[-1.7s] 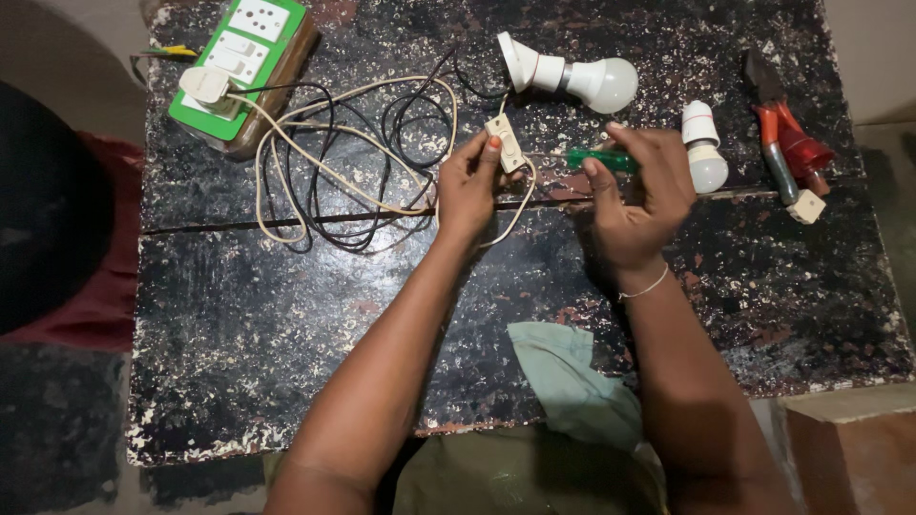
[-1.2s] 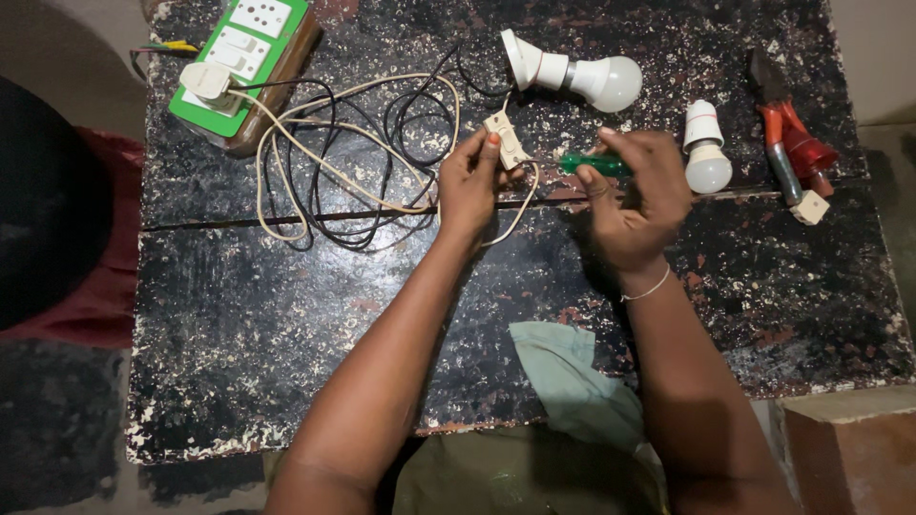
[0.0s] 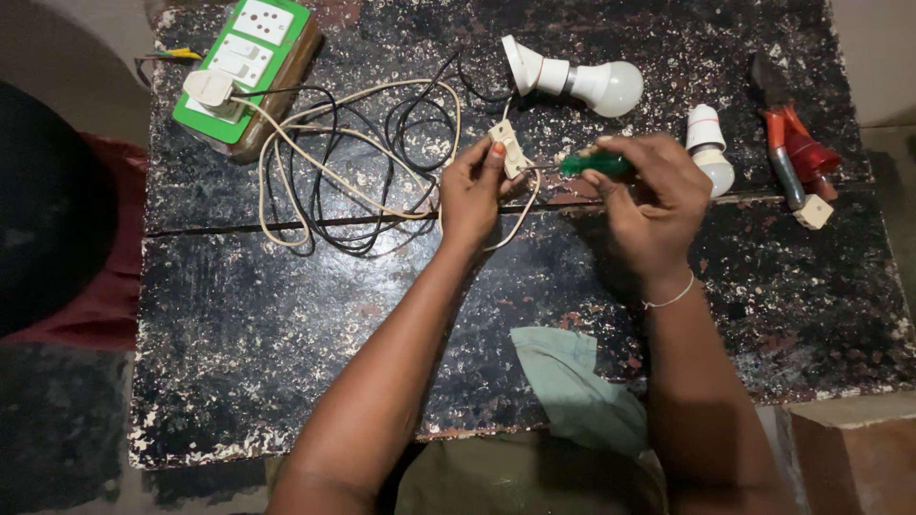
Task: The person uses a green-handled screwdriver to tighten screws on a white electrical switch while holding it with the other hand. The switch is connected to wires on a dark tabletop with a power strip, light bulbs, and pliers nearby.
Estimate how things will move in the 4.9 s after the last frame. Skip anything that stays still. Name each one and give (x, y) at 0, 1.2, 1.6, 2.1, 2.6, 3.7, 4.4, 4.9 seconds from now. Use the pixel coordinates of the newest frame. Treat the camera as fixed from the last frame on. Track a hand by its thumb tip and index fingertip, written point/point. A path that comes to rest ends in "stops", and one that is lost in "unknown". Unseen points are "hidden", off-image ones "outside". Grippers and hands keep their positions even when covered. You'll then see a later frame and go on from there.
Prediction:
green-handled screwdriver: (577, 166) (578, 162) (574, 152) (577, 149) (575, 152) (580, 149) stops
white electrical switch: (508, 149) (507, 145) (506, 139) (502, 138) stops
right hand: (591, 170)/(603, 138) (588, 162)/(608, 136) (593, 156)/(601, 134) (602, 149)/(618, 132) (590, 156)/(605, 142) (602, 157)/(623, 132) (615, 161)/(604, 141) (601, 157)/(614, 131)

